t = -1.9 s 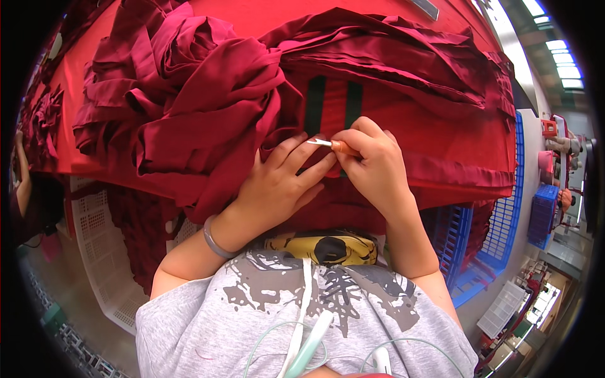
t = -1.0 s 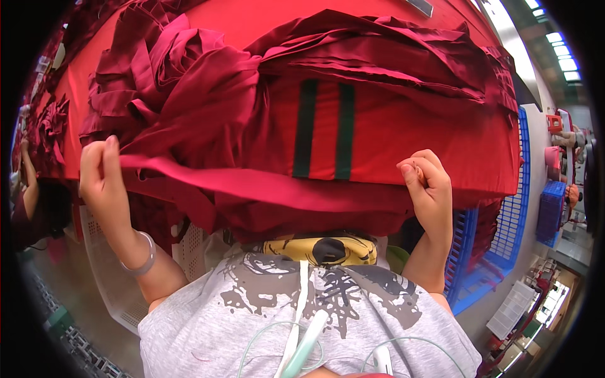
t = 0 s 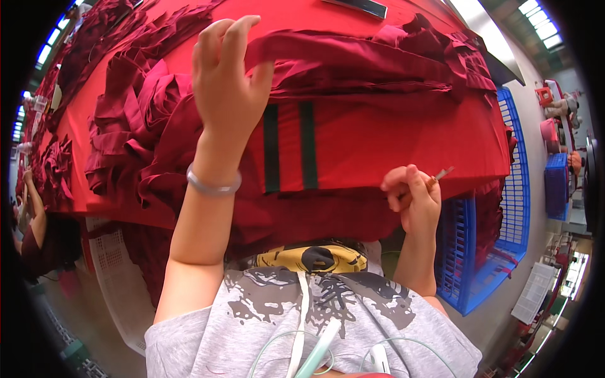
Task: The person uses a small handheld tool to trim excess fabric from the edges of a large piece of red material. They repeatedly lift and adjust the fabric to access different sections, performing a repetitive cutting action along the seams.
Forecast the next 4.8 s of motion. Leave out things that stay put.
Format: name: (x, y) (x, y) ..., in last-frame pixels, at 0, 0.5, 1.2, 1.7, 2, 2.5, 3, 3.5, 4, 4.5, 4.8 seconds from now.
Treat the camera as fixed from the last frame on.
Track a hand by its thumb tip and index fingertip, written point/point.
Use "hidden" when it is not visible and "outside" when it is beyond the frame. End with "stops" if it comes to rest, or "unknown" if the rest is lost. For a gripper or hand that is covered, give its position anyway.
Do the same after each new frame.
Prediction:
orange-handled seam ripper: (435, 180) (498, 175) (526, 174) (486, 164) (419, 154) (314, 179) (306, 177) (305, 178) (306, 176) (309, 173) (311, 177)
dark red satin strip: (274, 45) (273, 173) (290, 170) (302, 170) (293, 177) (305, 175) stops
left hand: (262, 49)/(259, 21) (238, 181)/(226, 167) (202, 157)/(197, 158) (284, 197)/(288, 173) (272, 203)/(264, 179) (299, 209)/(302, 176) (297, 210)/(292, 174) (296, 208)/(294, 175) (295, 207)/(296, 176) (295, 209)/(302, 179) (295, 209)/(302, 179)
right hand: (413, 166)/(390, 180) (479, 121)/(471, 96) (520, 161)/(518, 164) (501, 164)/(499, 166) (404, 169)/(426, 142) (321, 209)/(317, 184) (314, 203)/(308, 182) (315, 205)/(309, 184) (315, 200)/(307, 179) (318, 198)/(311, 175) (320, 202)/(313, 179)

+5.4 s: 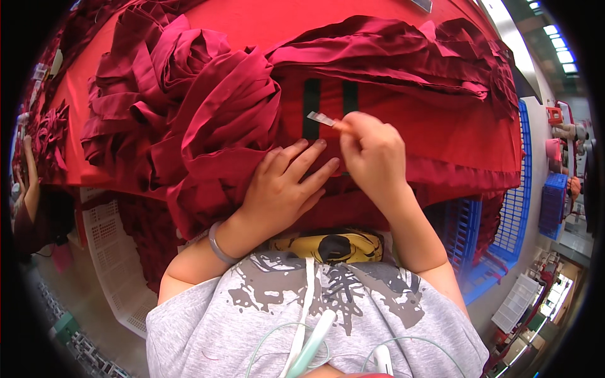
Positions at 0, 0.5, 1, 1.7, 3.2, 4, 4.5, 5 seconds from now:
orange-handled seam ripper: (335, 124) hidden hidden hidden hidden (381, 98) (346, 161) (345, 158)
dark red satin strip: (332, 155) (281, 196) hidden hidden hidden hidden hidden hidden
dark red satin strip: hidden hidden (345, 33) (307, 161) (328, 143) (332, 159) stops
left hand: (317, 188)/(334, 164) (99, 118)/(95, 119) (344, 37)/(335, 25) (278, 165)/(260, 163) (148, 133)/(147, 91) (317, 189)/(323, 159) (324, 196)/(337, 162) (325, 199)/(338, 162)
right hand: (349, 128)/(348, 127) (435, 143)/(449, 171) (442, 165)/(447, 192) (506, 108)/(500, 100) (529, 173)/(530, 172) (371, 118)/(383, 90) (353, 187)/(350, 164) (353, 182)/(351, 161)

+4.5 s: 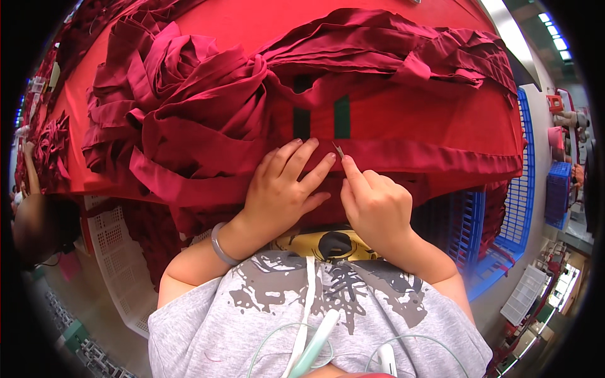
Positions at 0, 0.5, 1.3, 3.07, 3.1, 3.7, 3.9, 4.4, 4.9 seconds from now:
orange-handled seam ripper: (342, 156) (340, 153) (339, 147) hidden hidden (433, 182) (405, 138) (502, 152) (529, 158)
dark red satin strip: (328, 154) (328, 155) (325, 154) (299, 203) (284, 203) hidden hidden hidden hidden
dark red satin strip: (320, 93) (320, 93) (320, 93) (320, 93) (320, 93) (327, 110) (288, 135) (300, 137) (291, 145)
left hand: (321, 192)/(333, 157) (323, 195)/(334, 157) (320, 195)/(324, 155) (215, 194)/(218, 194) (172, 193)/(177, 199) (324, 124)/(320, 112) (290, 163)/(297, 130) (188, 163)/(198, 154) (197, 143)/(190, 136)
right hand: (350, 182)/(346, 159) (350, 177)/(347, 155) (343, 176)/(345, 151) (432, 117)/(434, 131) (444, 122)/(449, 140) (409, 173)/(388, 184) (388, 121)/(344, 113) (548, 158)/(541, 134) (522, 140)/(520, 141)

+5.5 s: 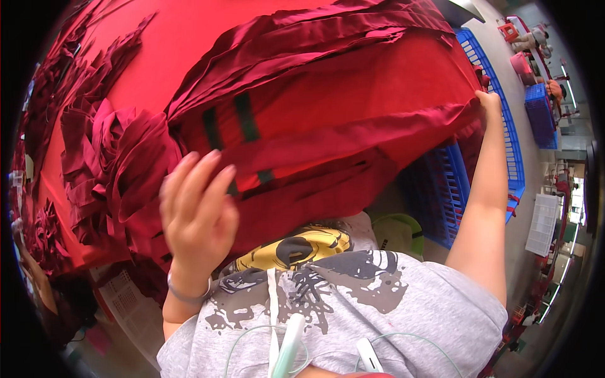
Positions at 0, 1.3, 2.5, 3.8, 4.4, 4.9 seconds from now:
orange-handled seam ripper: hidden (271, 158) (259, 169) (250, 155) (250, 162) (300, 151)
dark red satin strip: (255, 156) (261, 169) (257, 170) (260, 171) (259, 172) (256, 176)
left hand: (217, 196)/(227, 171) (267, 203)/(263, 171) (265, 202)/(250, 170) (264, 201)/(253, 171) (256, 197)/(250, 170) (262, 182)/(254, 177)
right hand: (477, 89)/(485, 98) (284, 182)/(277, 159) (275, 189)/(265, 172) (262, 159)/(257, 150) (255, 159)/(250, 153) (266, 148)/(274, 152)

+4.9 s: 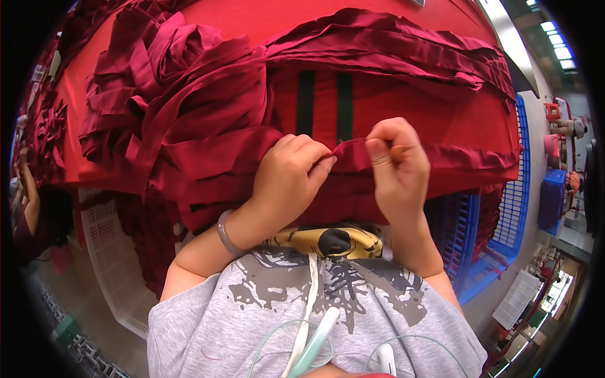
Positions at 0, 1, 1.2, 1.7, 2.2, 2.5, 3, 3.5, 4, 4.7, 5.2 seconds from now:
orange-handled seam ripper: (398, 151) (459, 174) (468, 181) (476, 142) (529, 183) (531, 181) (493, 172) (351, 151) (345, 166) (332, 161) (340, 164)
dark red satin strip: hidden (378, 68) (391, 97) (343, 154) (317, 146) (315, 151) (309, 147) (331, 153) (326, 152) stops
left hand: (331, 163)/(325, 156) (370, 64)/(365, 62) (370, 86)/(363, 83) (186, 195)/(176, 172) (222, 135)/(233, 120) (208, 153)/(232, 139) (294, 179)/(296, 142) (310, 187)/(319, 154) (317, 190)/(328, 157) (314, 191)/(318, 151) (314, 190)/(324, 158)
right hand: (368, 135)/(370, 141) (443, 161)/(438, 157) (453, 163)/(444, 156) (494, 131)/(487, 108) (523, 162)/(523, 162) (525, 175)/(526, 175) (513, 167)/(513, 168) (366, 178)/(359, 146) (348, 191)/(349, 160) (338, 186)/(335, 161) (346, 189)/(342, 162)

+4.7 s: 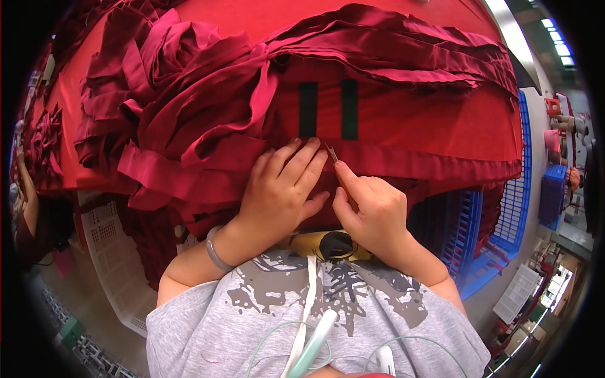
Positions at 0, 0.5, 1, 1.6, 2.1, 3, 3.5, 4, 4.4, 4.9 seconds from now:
orange-handled seam ripper: (337, 163) (345, 166) (340, 159) (347, 162) (367, 149) (420, 150) (456, 175) (474, 190) hidden hidden
dark red satin strip: (329, 156) (329, 157) (331, 154) (330, 151) (334, 152) (323, 198) (328, 200) hidden hidden hidden
dark red satin strip: hidden hidden hidden hidden hidden hidden hidden (390, 101) (331, 168) (330, 130)
left hand: (318, 193)/(323, 153) (318, 192)/(328, 160) (318, 190)/(331, 158) (322, 196)/(331, 158) (323, 196)/(330, 157) (299, 203)/(306, 186) (310, 81)/(328, 50) (386, 124)/(377, 102) (251, 202)/(233, 187) (192, 128)/(183, 129)
right hand: (343, 189)/(340, 163) (351, 191)/(347, 164) (346, 187)/(344, 160) (352, 187)/(349, 160) (363, 171)/(368, 135) (401, 158)/(401, 165) (429, 158)/(441, 185) (450, 173)/(439, 200) (522, 141)/(508, 98) (547, 172)/(544, 162)

